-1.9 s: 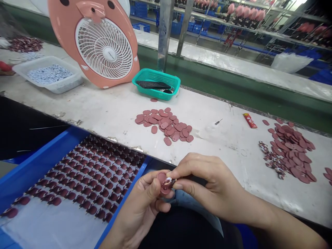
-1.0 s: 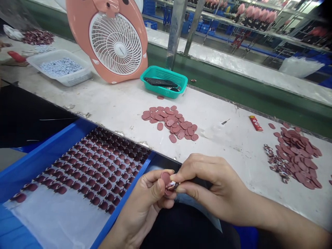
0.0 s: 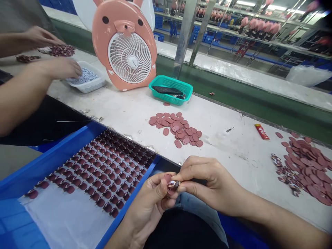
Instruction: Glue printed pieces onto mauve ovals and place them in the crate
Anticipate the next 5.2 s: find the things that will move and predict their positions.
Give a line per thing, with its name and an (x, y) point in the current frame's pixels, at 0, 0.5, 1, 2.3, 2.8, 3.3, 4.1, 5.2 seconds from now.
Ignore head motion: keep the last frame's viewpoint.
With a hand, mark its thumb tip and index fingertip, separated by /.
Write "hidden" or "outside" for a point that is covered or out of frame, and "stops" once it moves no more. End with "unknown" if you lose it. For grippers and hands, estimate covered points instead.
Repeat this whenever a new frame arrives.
mauve oval: (169, 183) (163, 163) (138, 164) hidden hidden hidden hidden hidden
small printed piece: (174, 184) (166, 166) (134, 173) hidden hidden hidden hidden hidden
clear glue bottle: (218, 139) (218, 139) (218, 139) (218, 139) (216, 136) (196, 165) (234, 191) (230, 187)
mauve oval: (178, 144) (178, 144) (178, 144) (178, 144) (179, 154) (183, 181) (169, 175) (170, 176)
left hand: (172, 182)/(173, 177) (155, 171)/(160, 165) (138, 172)/(139, 173) (77, 178)/(71, 179) (180, 165)/(186, 158) (191, 191)/(188, 174) (169, 175)/(168, 161) (171, 176)/(170, 163)
right hand: (176, 186)/(170, 187) (171, 169)/(164, 166) (143, 175)/(135, 171) (212, 153)/(228, 139) (211, 138)/(214, 134) (183, 169)/(181, 167) (233, 203)/(221, 173) (231, 198)/(219, 171)

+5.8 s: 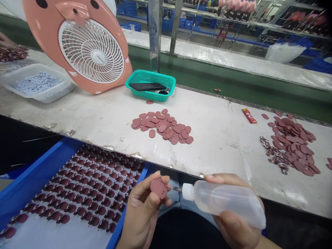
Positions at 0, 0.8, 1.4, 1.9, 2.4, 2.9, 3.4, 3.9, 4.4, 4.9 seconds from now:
clear glue bottle: (227, 201) (215, 131) (210, 128) stops
mauve oval: (159, 188) hidden hidden (164, 169) (170, 199) stops
small printed piece: (217, 90) (217, 90) (245, 89) (250, 83) (184, 193) (179, 215) (176, 207) (176, 215) (174, 221) (176, 219)
right hand: (224, 216)/(211, 179) (225, 128)/(208, 126) (241, 87)/(242, 85) (252, 81)/(249, 81) (184, 203)/(180, 193) (180, 216)/(177, 212) (179, 207)/(177, 208) (179, 211)/(175, 214) (182, 217)/(176, 216) (180, 217)/(176, 215)

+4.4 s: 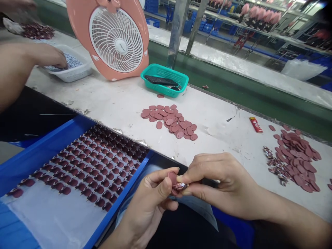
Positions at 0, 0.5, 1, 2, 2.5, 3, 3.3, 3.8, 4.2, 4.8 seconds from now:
clear glue bottle: (217, 128) (217, 128) (217, 128) (217, 128) (217, 128) (217, 128) (217, 128) (217, 128) (219, 128) (182, 159)
mauve oval: (173, 182) (172, 183) (171, 182) (161, 152) (121, 162) (63, 201) (72, 198) hidden hidden hidden
small printed piece: (180, 186) (183, 186) (183, 183) (162, 161) (99, 179) (42, 208) (57, 202) hidden hidden hidden
mauve oval: (159, 125) (159, 125) (159, 125) (159, 125) (159, 125) (159, 125) (159, 125) (159, 125) (159, 143) (162, 174)
left hand: (172, 177)/(176, 173) (171, 178)/(173, 172) (170, 177)/(173, 175) (153, 166)/(150, 159) (122, 170)/(123, 169) (62, 199)/(60, 200) (71, 197)/(68, 195) (83, 171)/(79, 166) (159, 153)/(164, 145) (152, 164)/(161, 165)
right hand: (183, 191)/(178, 189) (182, 192)/(178, 189) (183, 202)/(171, 173) (168, 162)/(163, 157) (129, 180)/(122, 173) (170, 171)/(165, 170) (173, 169)/(169, 168) (211, 143)/(236, 133) (214, 130)/(215, 129) (165, 171)/(168, 157)

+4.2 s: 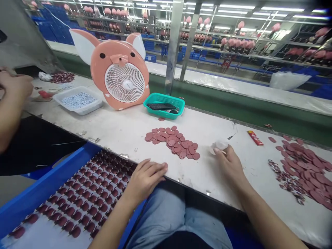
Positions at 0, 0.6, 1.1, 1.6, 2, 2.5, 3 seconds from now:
clear glue bottle: (220, 146) (188, 182) (196, 185) (241, 232) (230, 224) (231, 227) (229, 224)
mauve oval: (165, 165) (170, 199) (167, 207) (165, 205) (167, 207) stops
left hand: (166, 177)/(170, 167) (161, 190)/(169, 190) (162, 203)/(172, 196) (167, 209)/(163, 194) (169, 212)/(166, 195) stops
right hand: (216, 148)/(216, 147) (173, 196)/(175, 181) (194, 186)/(192, 171) outside/(211, 206) (228, 242)/(214, 200) (227, 241)/(214, 202) (226, 233)/(212, 199)

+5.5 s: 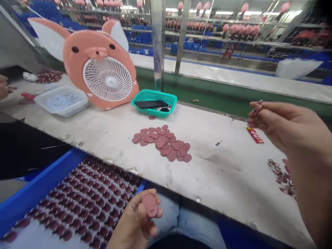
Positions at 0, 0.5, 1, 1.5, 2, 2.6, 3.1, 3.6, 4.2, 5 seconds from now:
mauve oval: hidden (137, 245) (139, 242) (139, 238) outside outside outside outside (128, 210) (60, 245)
small printed piece: (257, 108) (133, 247) outside outside outside outside outside outside (114, 230) outside
right hand: (254, 111)/(248, 110) (145, 247)/(136, 237) outside/(130, 248) outside outside outside outside outside (140, 219)/(127, 218) (133, 248)/outside

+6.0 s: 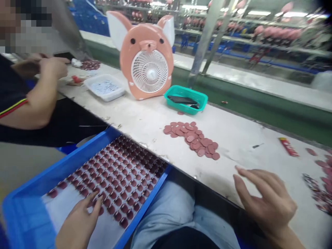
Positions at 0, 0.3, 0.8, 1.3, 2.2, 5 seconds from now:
clear glue bottle: (241, 153) (241, 153) (242, 163) (216, 171) (287, 238) (241, 155)
mauve oval: hidden hidden (174, 161) (196, 182) (197, 193) hidden
left hand: (101, 194)/(101, 192) (163, 137)/(164, 130) (171, 166)/(176, 162) (202, 197)/(188, 172) (194, 198)/(197, 183) unknown
right hand: (234, 175)/(238, 167) (236, 156)/(259, 146) (234, 167)/(229, 162) (201, 175)/(200, 168) outside/(262, 208) (262, 131)/(257, 127)

